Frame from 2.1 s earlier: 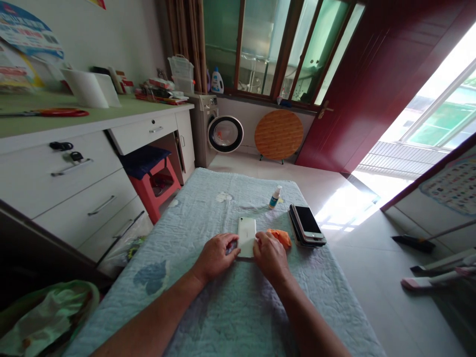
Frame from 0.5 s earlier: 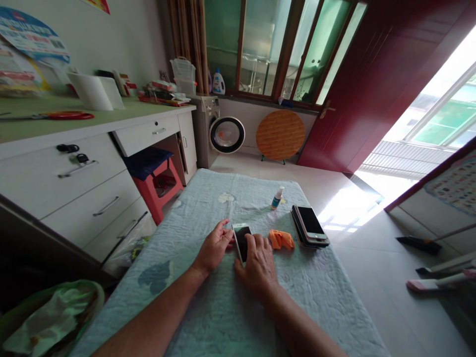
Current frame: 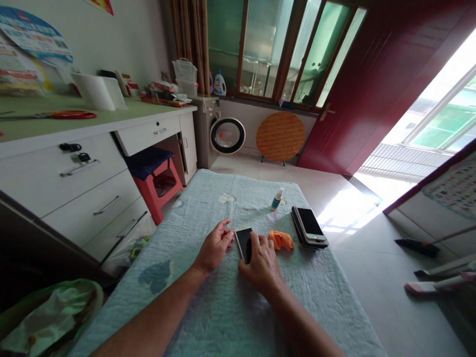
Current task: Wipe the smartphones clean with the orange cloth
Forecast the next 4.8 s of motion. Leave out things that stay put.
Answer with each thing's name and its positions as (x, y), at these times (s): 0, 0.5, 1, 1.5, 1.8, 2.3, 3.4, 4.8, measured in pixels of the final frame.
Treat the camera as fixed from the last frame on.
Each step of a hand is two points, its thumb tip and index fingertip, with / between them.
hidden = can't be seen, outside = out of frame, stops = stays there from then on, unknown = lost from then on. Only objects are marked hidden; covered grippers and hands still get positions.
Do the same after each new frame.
white smartphone: (246, 245) (280, 224) (308, 223) (308, 224) (309, 222) (309, 222) (309, 222) (304, 229)
orange cloth: (281, 240) (281, 240) (281, 240) (281, 240) (281, 240) (288, 241) (268, 228) (268, 228)
stack of smartphones: (309, 227) (309, 227) (309, 227) (309, 227) (309, 227) (309, 227) (313, 230) (305, 243)
left hand: (234, 232)/(232, 221) (231, 231)/(227, 220) (233, 234)/(230, 222) (233, 234)/(231, 222) (238, 243)/(240, 229) (282, 254)/(287, 234) (309, 225)/(310, 228) (305, 240)/(299, 234)
right hand: (245, 260)/(249, 236) (278, 235)/(284, 214) (305, 225)/(314, 214) (304, 226)/(313, 216) (318, 218)/(321, 217) (322, 223)/(315, 226) unknown

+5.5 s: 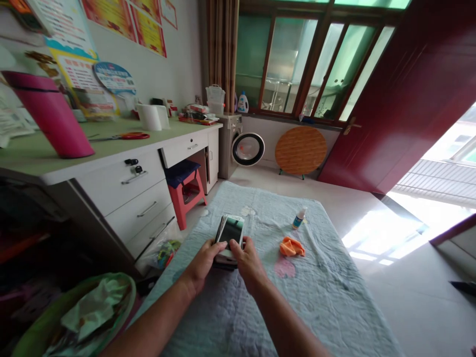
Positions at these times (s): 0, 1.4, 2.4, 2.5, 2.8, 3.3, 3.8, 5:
white smartphone: (231, 236) (217, 232) (217, 231) (217, 231) (217, 231) (215, 229) (265, 256) (272, 265)
orange cloth: (292, 248) (292, 248) (288, 247) (286, 248) (285, 248) (286, 248) (286, 250) (280, 255)
stack of smartphones: (227, 248) (212, 242) (220, 239) stops
left hand: (227, 241)/(228, 242) (209, 233)/(209, 224) (221, 245)/(208, 224) (221, 244)/(209, 225) (219, 241)/(208, 223) (220, 241)/(207, 220) (264, 268)/(261, 241) (272, 290)/(268, 264)
right hand: (231, 238)/(235, 239) (204, 250)/(219, 232) (287, 250)/(287, 239) (284, 253)/(283, 243) (287, 256)/(282, 246) (287, 256)/(283, 245) (288, 254)/(283, 249) (281, 254)/(276, 247)

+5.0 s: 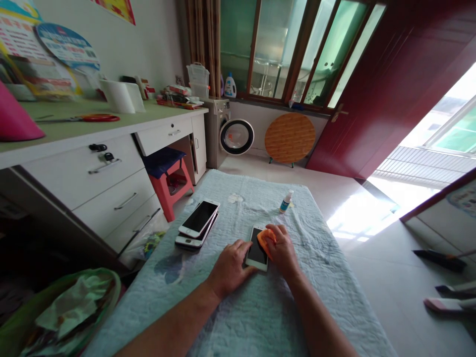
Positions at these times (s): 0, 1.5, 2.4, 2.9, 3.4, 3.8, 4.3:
orange cloth: (267, 238) (264, 245) (266, 230) (263, 227) (268, 227) (269, 229) (258, 224)
left hand: (258, 270)/(255, 248) (262, 266)/(254, 253) (260, 263)/(265, 256) stops
right hand: (267, 237)/(264, 230) (262, 249)/(256, 253) (265, 233)/(259, 234) (261, 227)/(257, 232) (268, 229)/(262, 230) (268, 228)/(264, 231) (258, 228)/(251, 228)

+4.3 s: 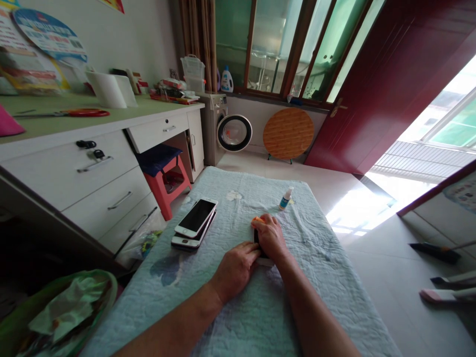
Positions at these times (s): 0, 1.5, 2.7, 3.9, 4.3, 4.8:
right hand: (257, 226)/(251, 226) (255, 219)/(251, 222) (256, 219)/(254, 220) (254, 219)/(252, 221) (262, 220)/(259, 221) (262, 221)/(259, 222)

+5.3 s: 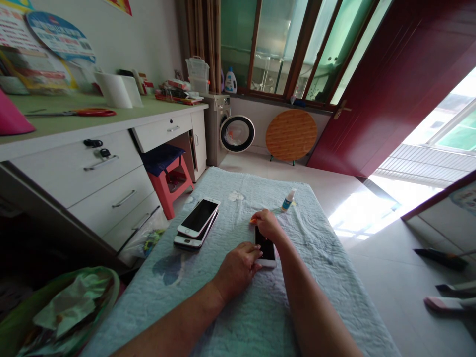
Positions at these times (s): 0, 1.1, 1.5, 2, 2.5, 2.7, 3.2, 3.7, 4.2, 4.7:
orange cloth: (254, 221) (262, 240) (267, 248) (272, 228) (274, 239) (277, 255) (280, 259) (273, 236) (274, 242) (280, 264)
right hand: (257, 220)/(251, 222) (264, 241)/(259, 245) (269, 251)/(262, 253) (272, 225)/(268, 225) (274, 237)/(272, 238) (277, 246)/(273, 248) (276, 248)/(274, 254) (273, 230)/(270, 233) (273, 233)/(271, 237) (278, 251)/(275, 257)

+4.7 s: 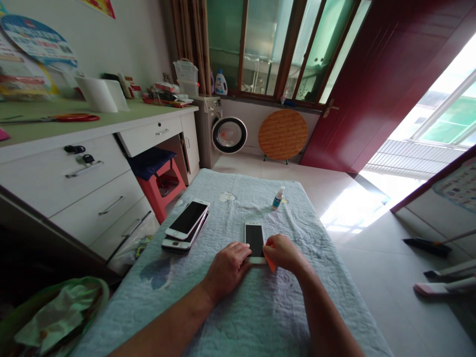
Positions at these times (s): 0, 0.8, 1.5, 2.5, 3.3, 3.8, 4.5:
orange cloth: (270, 261) (256, 261) (271, 275) (265, 275) stops
left hand: (253, 262)/(255, 255) (248, 262)/(255, 254) (247, 261)/(253, 253) (248, 258)/(252, 251) (249, 256)/(252, 247) (247, 252)/(253, 246) (248, 251)/(254, 247)
right hand: (268, 249)/(266, 255) (256, 263)/(254, 265) (265, 261)/(263, 263) (260, 258)/(258, 261) (257, 256)/(254, 257) stops

